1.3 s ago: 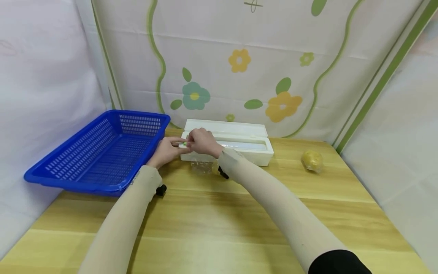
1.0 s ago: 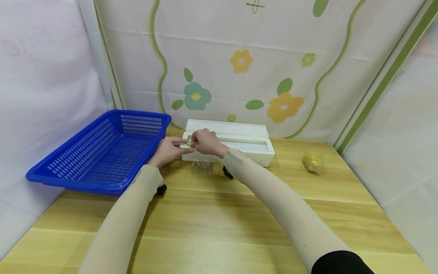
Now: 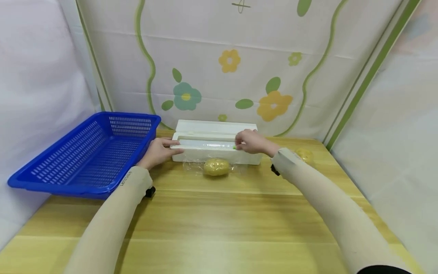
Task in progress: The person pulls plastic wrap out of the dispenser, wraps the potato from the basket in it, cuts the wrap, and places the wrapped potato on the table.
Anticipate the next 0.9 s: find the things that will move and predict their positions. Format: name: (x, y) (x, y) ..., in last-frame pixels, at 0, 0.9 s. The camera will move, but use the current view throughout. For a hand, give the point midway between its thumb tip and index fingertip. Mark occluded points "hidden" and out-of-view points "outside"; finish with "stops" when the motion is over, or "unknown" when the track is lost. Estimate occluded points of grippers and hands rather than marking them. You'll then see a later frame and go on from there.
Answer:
green slide cutter: (235, 148) (260, 149)
right hand: (236, 149) (263, 150)

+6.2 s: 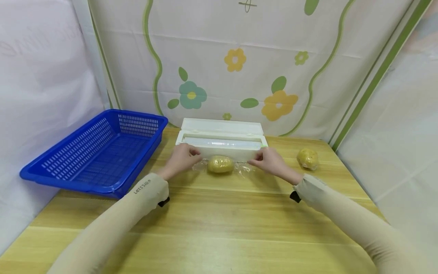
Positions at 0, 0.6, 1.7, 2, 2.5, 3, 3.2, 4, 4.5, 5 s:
yellow potato: (220, 164) (220, 164) (221, 165) (221, 169) (224, 177) stops
sheet of clear plastic wrap: (222, 164) (226, 165) (229, 171) (226, 179) (223, 188) (223, 185) (224, 187) (225, 187) (222, 187) (224, 184)
left hand: (202, 158) (214, 163) (213, 163) (216, 165) (219, 171) (220, 177) (216, 179) (218, 193) (218, 196) (217, 197)
right hand: (253, 166) (235, 153) (228, 166) (225, 172) (229, 179) (232, 182) (235, 180) (234, 187) (232, 187) (234, 199)

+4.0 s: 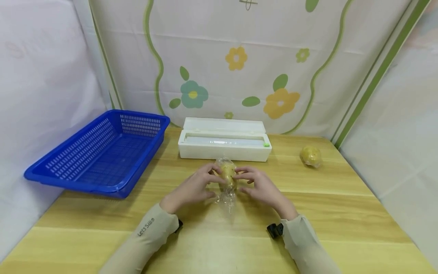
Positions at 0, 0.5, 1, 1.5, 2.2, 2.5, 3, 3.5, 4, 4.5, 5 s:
sheet of clear plastic wrap: (228, 185) (225, 186) (226, 182) (228, 183) (230, 178) (228, 175) (227, 174) (226, 173) (226, 175) stops
left hand: (221, 191) (221, 195) (220, 196) (223, 196) (228, 194) (227, 193) (230, 188) (230, 181) (228, 179) (223, 178) (223, 173)
right hand: (237, 185) (235, 185) (237, 197) (234, 199) (233, 199) (235, 191) (235, 181) (235, 172) (231, 173) (229, 172) (229, 169)

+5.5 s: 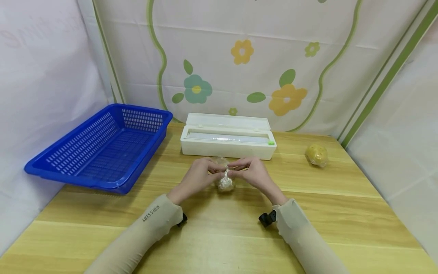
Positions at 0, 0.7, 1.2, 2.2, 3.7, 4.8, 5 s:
sheet of clear plastic wrap: (225, 177) (225, 176) (224, 177) (233, 188) (227, 189) (232, 182) (232, 182)
left hand: (226, 173) (225, 171) (225, 172) (228, 172) (219, 192) (228, 187) (229, 182)
right hand: (228, 171) (227, 177) (231, 174) (238, 183) (231, 198) (237, 179) (239, 178)

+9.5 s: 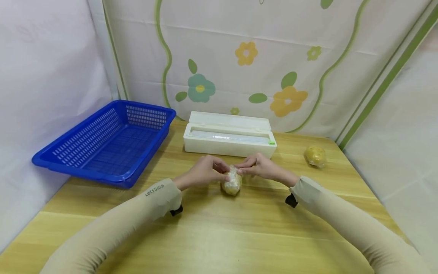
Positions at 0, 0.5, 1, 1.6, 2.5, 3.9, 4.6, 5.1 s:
yellow potato: (231, 183) (231, 182) (231, 177) (232, 178) (234, 179) (234, 177) (235, 177) (279, 177)
sheet of clear plastic wrap: (232, 181) (231, 181) (231, 176) (232, 178) (234, 179) (234, 177) (235, 177) (279, 177)
left hand: (230, 176) (227, 175) (225, 173) (227, 180) (229, 174) (224, 172) (220, 175) (220, 176)
right hand: (237, 172) (237, 170) (235, 177) (238, 176) (241, 172) (241, 174) (236, 177) (276, 178)

